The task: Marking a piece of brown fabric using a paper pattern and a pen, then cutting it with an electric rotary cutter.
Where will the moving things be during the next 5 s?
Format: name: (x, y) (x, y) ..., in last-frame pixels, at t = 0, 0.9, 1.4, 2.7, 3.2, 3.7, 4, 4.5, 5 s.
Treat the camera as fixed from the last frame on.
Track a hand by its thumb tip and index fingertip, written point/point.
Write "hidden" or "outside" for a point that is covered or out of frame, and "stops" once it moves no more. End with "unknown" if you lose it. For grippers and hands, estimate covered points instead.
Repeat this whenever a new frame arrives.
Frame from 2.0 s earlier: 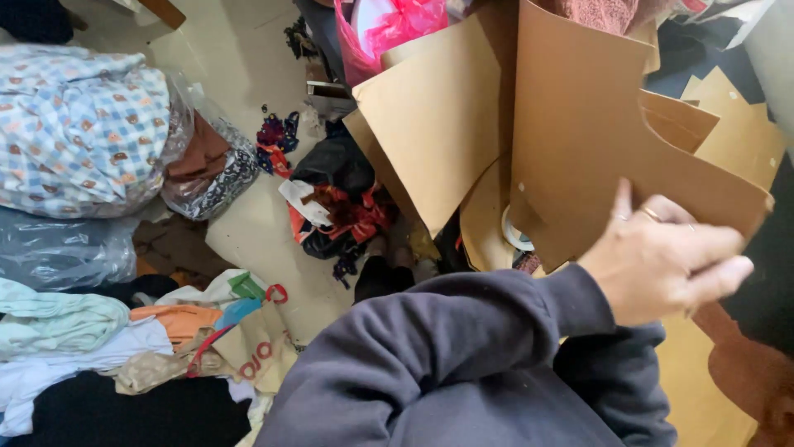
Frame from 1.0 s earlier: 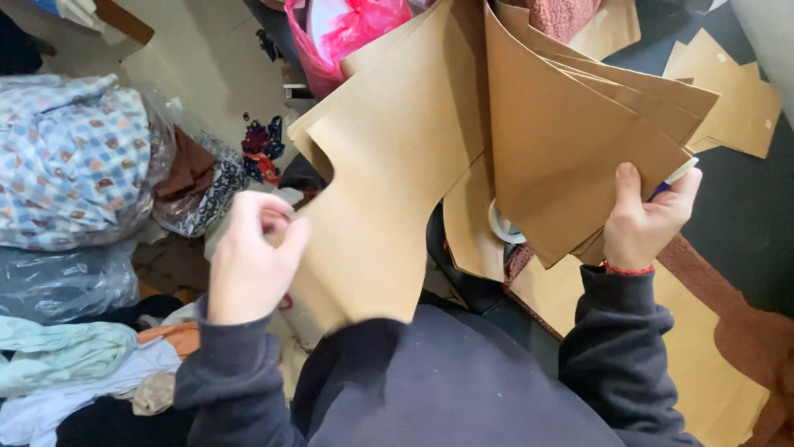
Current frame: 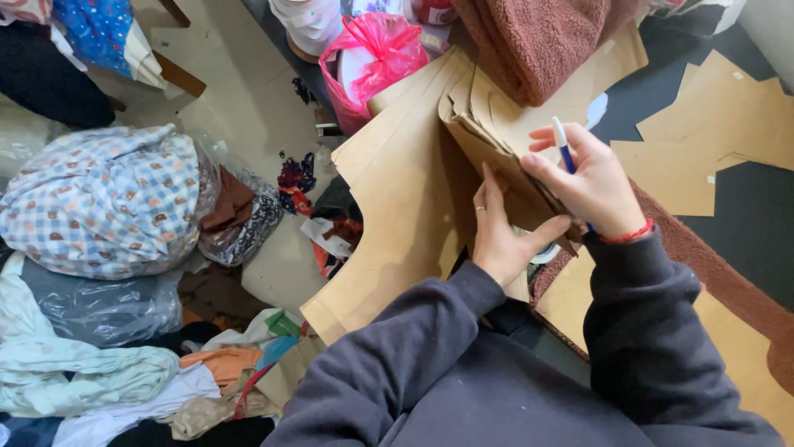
blue and white pen: (564, 149) (470, 195) (513, 171) (476, 267) (483, 219) (790, 305) outside outside outside
long brown paper pattern: hidden hidden (435, 218) hidden (413, 288) (587, 247) (734, 372) (635, 343) (696, 368)
stack of brown paper patterns: (502, 143) (461, 176) (481, 174) (482, 122) (524, 193) stops
left hand: (566, 231)/(486, 162) (425, 214)/(408, 180) (412, 236)/(402, 187) unknown
right hand: (535, 154)/(544, 137) (469, 221)/(467, 183) (505, 195)/(511, 168) (478, 161)/(447, 167) (456, 195)/(444, 199) (768, 275)/(774, 278) outside outside outside

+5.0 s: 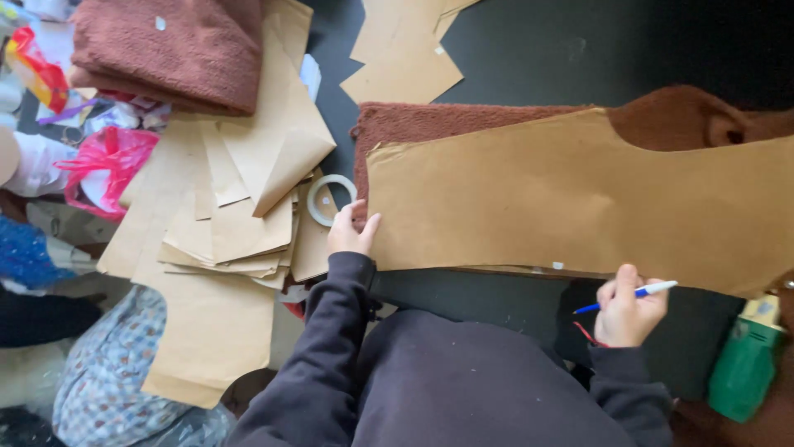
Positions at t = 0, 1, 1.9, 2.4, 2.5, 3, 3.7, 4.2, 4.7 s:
blue and white pen: (625, 296) (678, 245) (736, 281) (733, 294) (726, 281) (721, 287) (725, 279) outside (743, 196)
brown paper pattern with crumpled corner: (253, 234) (253, 234) (253, 234) (550, 215) (533, 210) (532, 214) (519, 220) (497, 194) (497, 194)
long brown paper pattern: (564, 199) (162, 175) (185, 214) stops
roll of white tape: (333, 200) (333, 200) (320, 185) (315, 190) stops
left hand: (377, 218)/(360, 203) (192, 270)/(141, 295) (335, 212)/(336, 202) (352, 250)/(353, 242) (366, 248)/(360, 248) (366, 252)/(359, 254) (359, 247)/(352, 247) (574, 236)/(584, 230) (659, 259)/(696, 217)
right hand: (626, 265)/(636, 272) (700, 241)/(665, 240) (713, 270)/(719, 268) (713, 280)/(722, 269) (714, 276)/(723, 263) (703, 272)/(716, 266) (692, 273)/(708, 269) outside/(773, 263) (736, 189)/(736, 183)

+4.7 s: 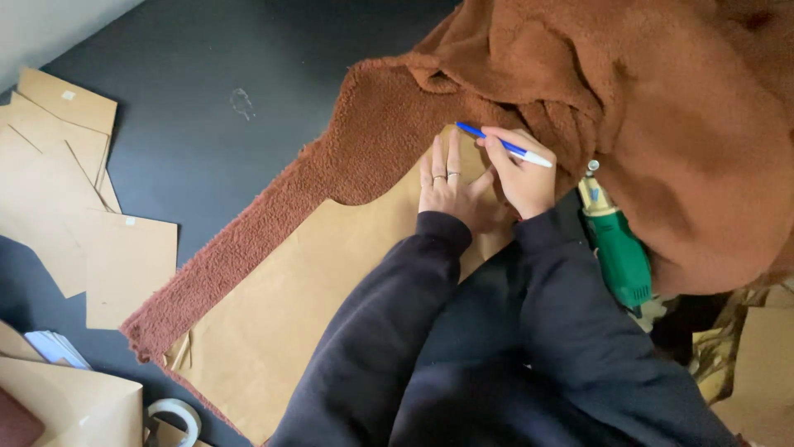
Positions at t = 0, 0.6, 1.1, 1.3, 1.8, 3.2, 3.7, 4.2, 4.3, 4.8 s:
blue and white pen: (504, 144) (519, 158) (551, 193) (564, 209) (557, 269) (384, 221) (497, 149) (389, 218) (388, 222) (506, 136)
left hand: (500, 223)/(496, 165) (498, 233)/(505, 172) (491, 237)/(505, 175) (501, 224)/(509, 169) (508, 241)/(507, 169) (398, 277)/(339, 229) stops
right hand: (492, 144)/(489, 134) (513, 154)/(507, 144) (540, 187)/(533, 179) (549, 195)/(541, 184) (546, 250)/(541, 237) (365, 224)/(361, 215) (468, 157)/(467, 155) (371, 214)/(368, 207) (365, 218)/(361, 211) (472, 145)/(472, 145)

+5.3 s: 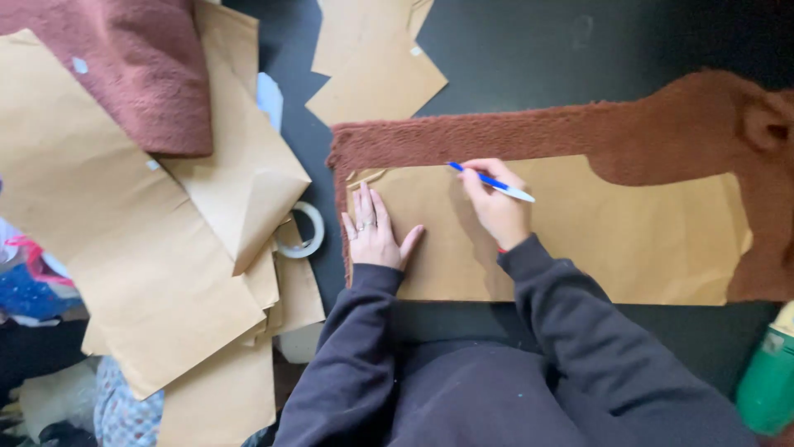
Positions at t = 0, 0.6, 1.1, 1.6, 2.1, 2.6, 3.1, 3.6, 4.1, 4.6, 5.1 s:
blue and white pen: (491, 181) (483, 177) (483, 181) (496, 167) (587, 179) (349, 259) (373, 203) (346, 164) (355, 191) (466, 167) (688, 352)
left hand: (422, 226)/(375, 188) (429, 229)/(360, 177) (426, 230)/(358, 181) (428, 227)/(360, 176) (428, 243)/(365, 200) (444, 306)/(417, 270) (439, 307)/(403, 262) (433, 300)/(397, 256) (431, 296)/(395, 254) (395, 288)/(366, 255) (377, 270)/(365, 254)
right hand: (477, 170)/(476, 165) (463, 172)/(460, 170) (468, 167)/(467, 159) (476, 165)/(472, 161) (559, 165)/(561, 158) (353, 273)/(351, 271) (364, 214)/(360, 209) (345, 183)/(347, 181) (352, 202)/(350, 197) (458, 186)/(459, 191) (667, 351)/(677, 372)

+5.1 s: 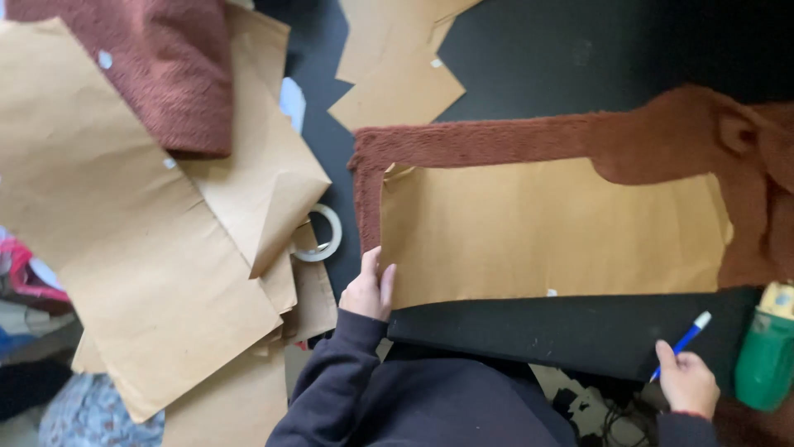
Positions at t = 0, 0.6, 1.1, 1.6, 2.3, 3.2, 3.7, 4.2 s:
blue and white pen: (680, 345) (665, 327) stops
green electric rotary cutter: (767, 345) (767, 345) (767, 345) (767, 345) (778, 331) (757, 353) outside outside
brown paper pattern with crumpled corner: (552, 232) (564, 285) outside outside outside stops
left hand: (394, 271)/(382, 255) (377, 370)/(367, 349) outside/(682, 446) (470, 432)/(465, 424) (453, 375)/(447, 377) (591, 350)/(595, 349) (736, 325)/(742, 275) (730, 300)/(754, 265)
right hand: (661, 346)/(671, 366) (675, 327)/(659, 333) outside outside (783, 382)/outside (748, 359)/outside outside outside/(789, 367)

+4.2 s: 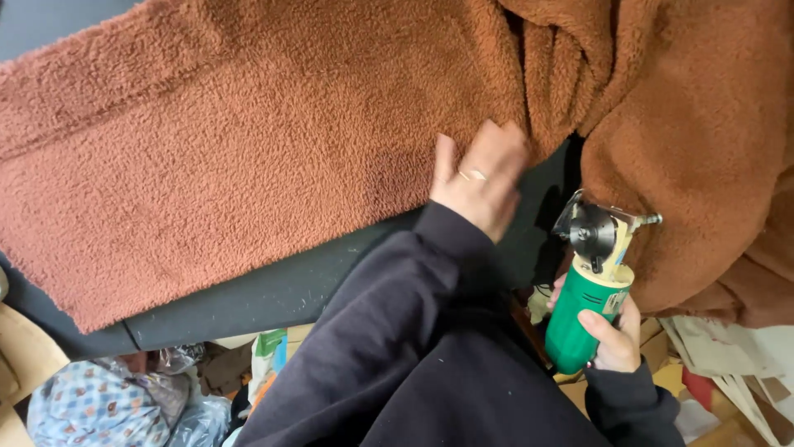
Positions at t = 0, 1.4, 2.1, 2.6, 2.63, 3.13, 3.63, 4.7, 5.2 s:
green electric rotary cutter: (591, 286) (550, 233) (551, 225) (551, 224) (551, 223) (550, 219) (549, 223) hidden hidden
left hand: (517, 205)/(529, 158) (401, 260)/(391, 253) (399, 268)/(392, 257) (412, 270)/(410, 257) (413, 269)/(410, 257) (412, 268)/(406, 258) (415, 285)/(412, 271) unknown
right hand: (585, 312)/(578, 268) (529, 257)/(590, 229) (533, 257)/(584, 230) (531, 254)/(584, 229) (531, 254)/(584, 228) (527, 249)/(587, 222) (529, 258)/(592, 234) (564, 379)/(571, 381) (554, 379)/(566, 385)

